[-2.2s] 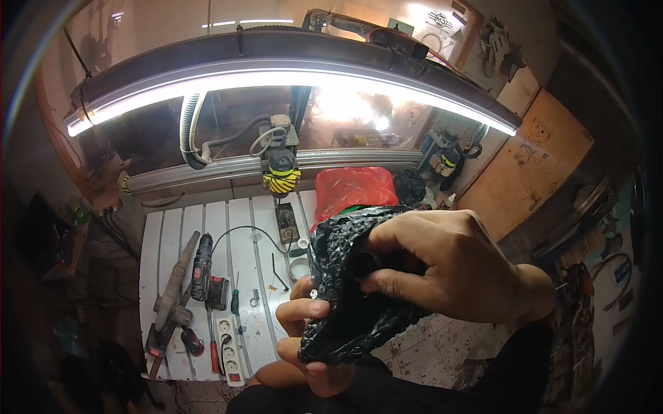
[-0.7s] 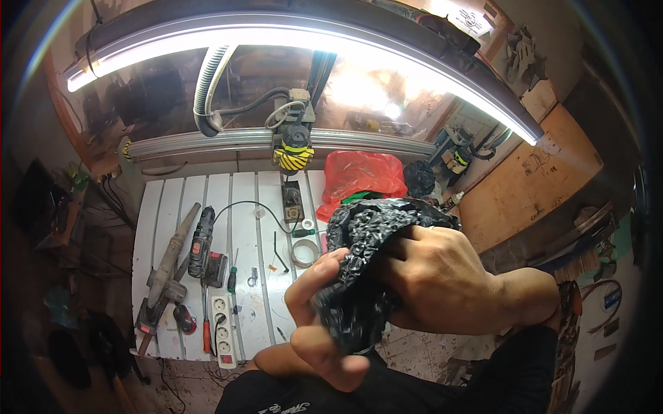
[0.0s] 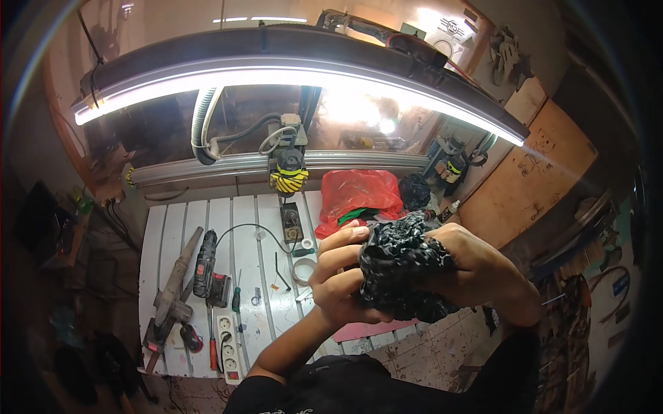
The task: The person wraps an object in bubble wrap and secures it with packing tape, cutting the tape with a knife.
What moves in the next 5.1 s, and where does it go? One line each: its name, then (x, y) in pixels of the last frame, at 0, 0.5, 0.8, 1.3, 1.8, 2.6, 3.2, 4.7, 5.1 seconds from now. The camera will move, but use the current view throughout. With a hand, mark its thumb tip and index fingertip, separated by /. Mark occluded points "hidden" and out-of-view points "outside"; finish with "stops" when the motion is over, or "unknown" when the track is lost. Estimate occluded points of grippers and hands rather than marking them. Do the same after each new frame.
long object wrapped in black bubble wrap: (404, 269) (434, 261) (424, 248) (431, 262) (436, 255) (445, 265) (477, 264) (463, 247) (462, 254)
left hand: (399, 314)/(369, 262) (407, 270)/(393, 257) (404, 266)/(386, 266) (427, 274)/(393, 259) (405, 259)/(393, 266) (420, 293)/(430, 225) (453, 288)/(466, 213) (464, 300)/(401, 176) (466, 304)/(405, 187)
right hand: (406, 278)/(413, 278) (444, 252)/(447, 233) (406, 302)/(415, 256) (422, 311)/(431, 253) (412, 275)/(437, 217) (418, 290)/(455, 229) (471, 281)/(494, 232) (542, 224)/(534, 194) (480, 318)/(493, 255)

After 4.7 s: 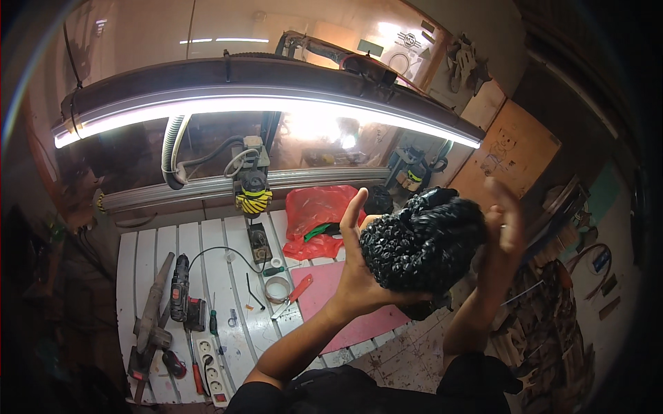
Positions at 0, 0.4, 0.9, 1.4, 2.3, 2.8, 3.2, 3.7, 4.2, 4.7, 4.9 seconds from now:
long object wrapped in black bubble wrap: (423, 246) (422, 253) (426, 256) (449, 244) (442, 227) (367, 275) (365, 300) (477, 348) (494, 348) (490, 334) (487, 336)
left hand: (430, 295)/(358, 188) (435, 300)/(361, 198) (456, 299)/(387, 214) (421, 271)/(423, 210) (425, 248)/(415, 219) (415, 282)/(415, 262) (413, 304)/(413, 287) (441, 368)/(444, 326) (462, 383)/(494, 300) (468, 321)/(491, 286) (481, 315)/(505, 288)
right hand: (497, 215)/(489, 189) (445, 307)/(453, 250) (434, 284)/(435, 247) (464, 356)/(588, 270) (472, 295)/(477, 277) (432, 299)/(425, 287) (428, 306)/(419, 294) (423, 401)/(484, 332) (482, 360)/(517, 325) (471, 361)/(517, 317) (484, 345)/(518, 321)

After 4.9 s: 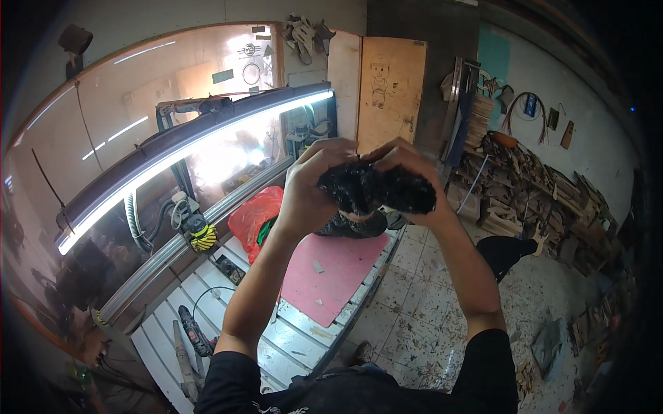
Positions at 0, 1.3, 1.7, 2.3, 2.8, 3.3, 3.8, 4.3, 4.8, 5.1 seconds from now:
long object wrapped in black bubble wrap: (368, 194) (379, 181) (357, 215) (353, 185) (358, 159) (357, 161) (380, 167) (397, 214) (337, 239) (346, 255)
roll of brown packing tape: (263, 291) (263, 291) (263, 291) (263, 291) (263, 291) (263, 291) (263, 291) (263, 274) (263, 248) (263, 224)
left hand: (358, 186)/(350, 159) (352, 164)/(351, 162) (353, 182)/(345, 175) (341, 204)/(351, 174) (382, 175)/(359, 117) (373, 171)/(365, 132) (362, 180)/(360, 140) (365, 209)/(363, 174) (363, 302)/(360, 295) (377, 310)/(375, 314)
right hand: (372, 200)/(373, 168) (455, 122)/(423, 129) (327, 185)/(338, 153) (352, 192)/(343, 125) (338, 177)/(372, 92) (344, 173)/(375, 118) (332, 208)/(408, 154) (266, 289)/(264, 283) (408, 289)/(400, 285) (298, 232)/(285, 227)

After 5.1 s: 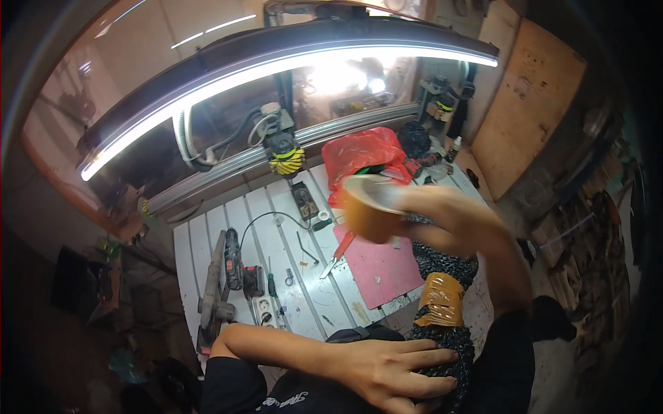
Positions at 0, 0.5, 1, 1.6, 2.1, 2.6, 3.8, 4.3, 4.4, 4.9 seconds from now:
long object wrapped in black bubble wrap: (443, 290) (417, 257) (359, 297) (373, 277) (369, 269) stops
roll of brown packing tape: (371, 209) (212, 301) (273, 256) (301, 283) (293, 293) (294, 290) (296, 291) (292, 299) (293, 299) (309, 307)
left hand: (429, 394)/(424, 399) (378, 395)/(420, 378) (285, 347)/(269, 324) (284, 335)/(278, 329) (307, 311)/(298, 301) (310, 305)/(306, 305) (312, 307)/(307, 305) (314, 311)/(307, 306) (314, 311)/(308, 305) (313, 315)/(312, 309)
right hand: (409, 235)/(396, 220) (249, 320)/(237, 310) (305, 266)/(293, 260) (316, 290)/(309, 289) (312, 299)/(304, 301) (308, 299)/(303, 297) (312, 300)/(305, 301) (314, 300)/(308, 289) (313, 304)/(307, 296) (320, 302)/(316, 298)

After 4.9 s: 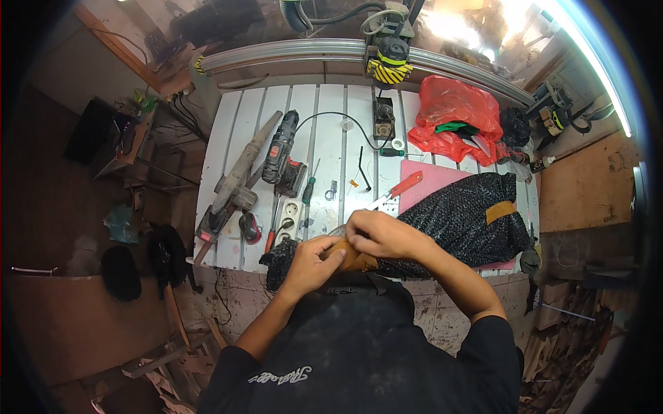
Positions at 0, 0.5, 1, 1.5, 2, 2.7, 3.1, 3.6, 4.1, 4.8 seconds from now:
roll of brown packing tape: (344, 240) (337, 231) (351, 229) (339, 217) (339, 219) (337, 216) (341, 221) (339, 212) (351, 227) (346, 239)
left hand: (342, 249)/(343, 240) (344, 247)/(344, 230) (353, 244)/(352, 231) (349, 246)/(348, 241) (355, 250)/(354, 246) (346, 246)/(346, 241) (343, 244)/(346, 237) (338, 221)/(332, 207) (343, 221)/(339, 211) (292, 202)/(292, 204)
right hand: (357, 239)/(355, 232) (353, 236)/(353, 225) (369, 239)/(368, 235) (365, 224)/(353, 222) (357, 227)/(350, 227) (361, 229)/(361, 214) (361, 231)/(365, 224) (355, 239)/(361, 219) (358, 247)/(360, 239) (340, 246)/(343, 219)

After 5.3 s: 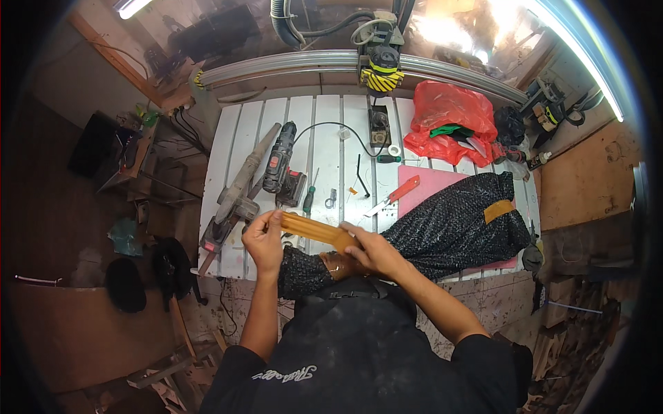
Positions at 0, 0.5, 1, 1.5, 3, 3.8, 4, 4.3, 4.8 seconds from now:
long object wrapped in black bubble wrap: (425, 236) (425, 236) (425, 236) (410, 244) (580, 250) (581, 281) (583, 287) (573, 298) (561, 314)
roll of brown packing tape: (348, 242) (345, 225) (334, 211) (342, 208) hidden hidden hidden hidden hidden
left hand: (275, 211)/(276, 211) (261, 213)/(266, 216) (265, 216)/(267, 220) (268, 292)/(275, 299) (548, 328)/(605, 237) unknown
right hand: (346, 247)/(345, 227) (340, 229)/(341, 215) (325, 208)/(332, 201) (355, 277)/(347, 247) (556, 315)/(618, 291) unknown

